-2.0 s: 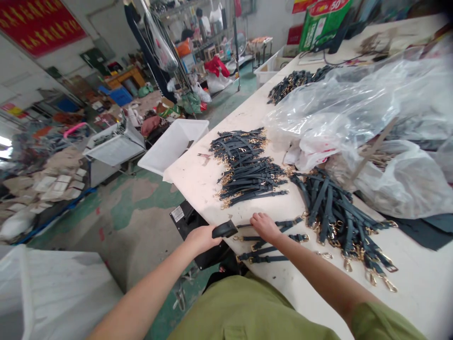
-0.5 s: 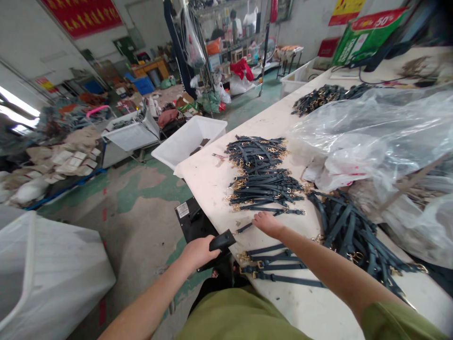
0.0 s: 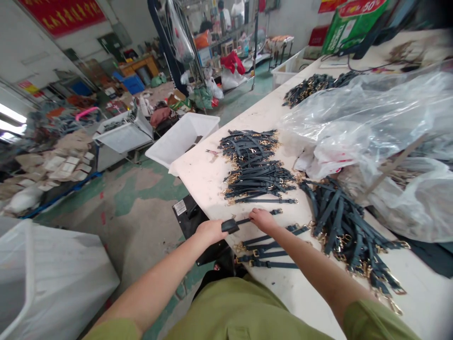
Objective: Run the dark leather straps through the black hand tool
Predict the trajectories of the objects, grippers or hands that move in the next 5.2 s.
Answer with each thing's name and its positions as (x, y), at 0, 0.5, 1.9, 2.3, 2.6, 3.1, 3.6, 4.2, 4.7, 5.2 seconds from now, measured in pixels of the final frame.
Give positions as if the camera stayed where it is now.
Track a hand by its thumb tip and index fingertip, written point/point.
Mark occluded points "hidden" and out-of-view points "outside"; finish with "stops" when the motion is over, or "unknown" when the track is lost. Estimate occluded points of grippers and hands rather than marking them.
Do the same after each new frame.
black hand tool: (229, 226) (219, 234) (222, 234) (236, 221) (240, 218) (232, 228) (230, 224) (227, 218) (233, 220) (242, 223)
dark leather strap with gold clasps: (256, 217) (262, 226) (264, 235) hidden hidden hidden hidden hidden hidden hidden
dark leather strap with gold clasps: (265, 200) (265, 200) (265, 200) (269, 211) (271, 211) (269, 222) (272, 223) hidden hidden hidden
dark leather strap with gold clasps: hidden hidden hidden hidden hidden hidden hidden (255, 205) (260, 202) (265, 215)
left hand: (232, 233)/(225, 228) (216, 243)/(212, 238) (219, 243)/(215, 237) (235, 229)/(230, 224) (241, 226)/(235, 220) (230, 236)/(226, 231) unknown
right hand: (252, 220)/(253, 219) (257, 227)/(256, 226) (254, 214)/(253, 214) (258, 215)/(257, 213) (258, 215)/(257, 213) (259, 226)/(258, 224) (260, 227)/(258, 225) (248, 207)/(248, 208) (249, 208)/(249, 207) (256, 222)/(256, 220)

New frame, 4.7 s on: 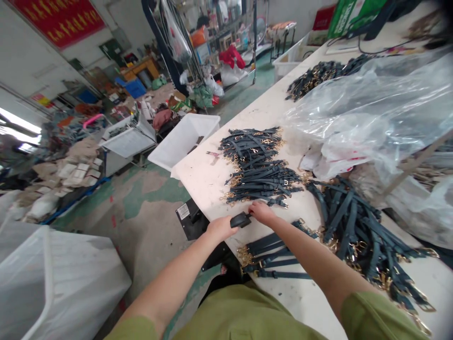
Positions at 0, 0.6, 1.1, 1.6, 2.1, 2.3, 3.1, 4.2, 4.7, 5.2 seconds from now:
black hand tool: (233, 229) (243, 232) (227, 236) (217, 242) (243, 227) (243, 229) (239, 242) hidden hidden hidden
dark leather strap with gold clasps: (262, 207) (267, 220) (272, 237) hidden hidden hidden hidden hidden hidden hidden
dark leather strap with gold clasps: hidden hidden hidden (263, 209) (263, 214) (264, 213) (273, 228) hidden hidden hidden
right hand: (251, 213)/(250, 212) (258, 228)/(258, 226) (264, 231)/(266, 228) (253, 216)/(251, 216) (259, 217)/(258, 216) (258, 216)/(258, 215) (265, 233)/(265, 231) unknown

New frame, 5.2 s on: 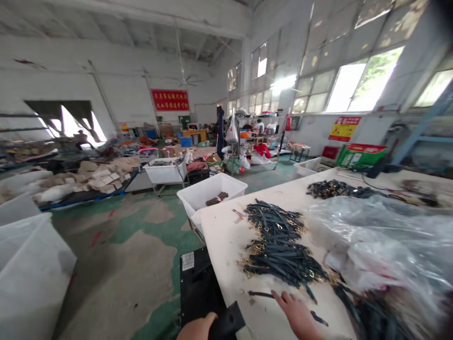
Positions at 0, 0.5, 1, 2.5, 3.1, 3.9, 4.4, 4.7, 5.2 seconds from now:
black hand tool: hidden (238, 319) (264, 301) (242, 305) (241, 298) (239, 317) (269, 304) (272, 305) (257, 318)
dark leather strap with gold clasps: (285, 301) (287, 315) (304, 317) (303, 337) outside outside hidden hidden hidden
dark leather strap with gold clasps: hidden hidden hidden hidden (288, 267) (307, 323) (303, 316) (307, 316) (301, 327)
right hand: (293, 310)/(272, 291) (283, 321)/(280, 314) (283, 314)/(283, 309) outside/(291, 336) (285, 269)/(284, 264) (315, 333)/(301, 320) (287, 312)/(283, 307) (288, 312)/(284, 307) (290, 333)/(286, 329)

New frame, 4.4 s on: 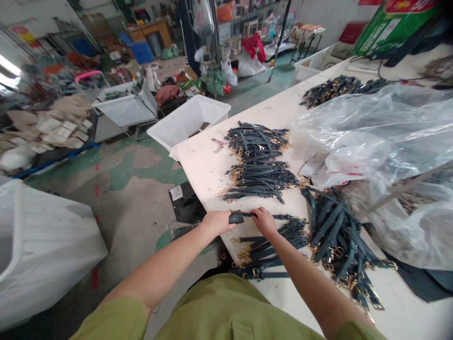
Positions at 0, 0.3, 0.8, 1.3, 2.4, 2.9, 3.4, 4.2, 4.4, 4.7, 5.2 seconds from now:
black hand tool: (236, 217) (239, 217) (223, 229) (241, 229) (208, 225) (213, 234) (233, 217) (234, 227) (237, 226) (219, 224) (223, 219)
dark leather strap with gold clasps: hidden hidden hidden hidden (252, 192) (258, 218) (263, 217) (264, 223) (266, 221) (262, 234) hidden
left hand: (236, 227)/(229, 221) (239, 226)/(233, 218) (223, 239)/(219, 229) (239, 240)/(233, 232) (206, 234)/(203, 228) (212, 244)/(207, 237) (237, 225)/(230, 219) (235, 236)/(228, 229) (236, 236)/(229, 229) (219, 233)/(215, 226) (224, 227)/(219, 220)
right hand: (254, 216)/(251, 214) (254, 216)/(252, 213) (253, 228)/(252, 226) (256, 225)/(253, 224) (251, 194)/(248, 193) (255, 222)/(254, 217) (251, 216)/(250, 216) (253, 226)/(252, 223) (253, 225)/(252, 222) (261, 226)/(260, 227) (249, 204)/(248, 203)

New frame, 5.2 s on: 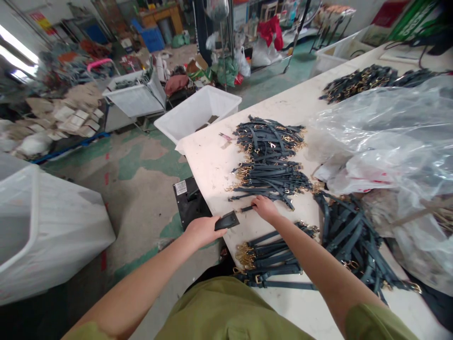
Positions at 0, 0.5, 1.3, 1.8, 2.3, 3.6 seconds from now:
black hand tool: (226, 221) (249, 211) (242, 222) (247, 224) (245, 231) (191, 253)
dark leather strap with gold clasps: (258, 205) (265, 206) (266, 218) (267, 218) (269, 227) hidden
left hand: (228, 231)/(223, 222) (247, 219)/(239, 213) (245, 230)/(236, 223) (245, 233)/(237, 225) (243, 242)/(237, 232) (185, 264)/(185, 246)
right hand: (255, 206)/(254, 205) (256, 206)/(255, 205) (258, 221)/(257, 221) (258, 222)/(258, 219) (261, 230)/(260, 228) (284, 259)/(281, 246)

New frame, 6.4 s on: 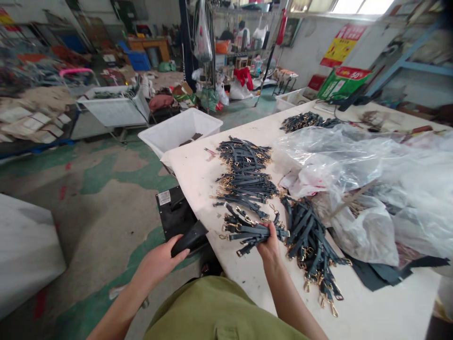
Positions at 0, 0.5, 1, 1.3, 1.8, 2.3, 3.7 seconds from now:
black hand tool: (189, 239) (190, 240) (195, 237) (194, 236) (204, 230) (224, 217) (233, 214)
bundle of dark leather straps: (255, 232) (249, 239) (250, 245) stops
dark leather strap with gold clasps: hidden hidden hidden (244, 221) (245, 227) (252, 226) (253, 226)
left hand: (186, 249)/(182, 237) (187, 251)/(183, 239) (192, 249)/(189, 236) (192, 247)/(188, 235) (202, 240)/(199, 229) (222, 225)/(217, 217) (231, 220)/(225, 214)
right hand: (267, 224)/(264, 229) (257, 234)/(254, 239) (235, 227)/(236, 219) (239, 223)/(235, 216) (232, 234)/(235, 219) (237, 222)/(234, 220) (240, 218)/(238, 216)

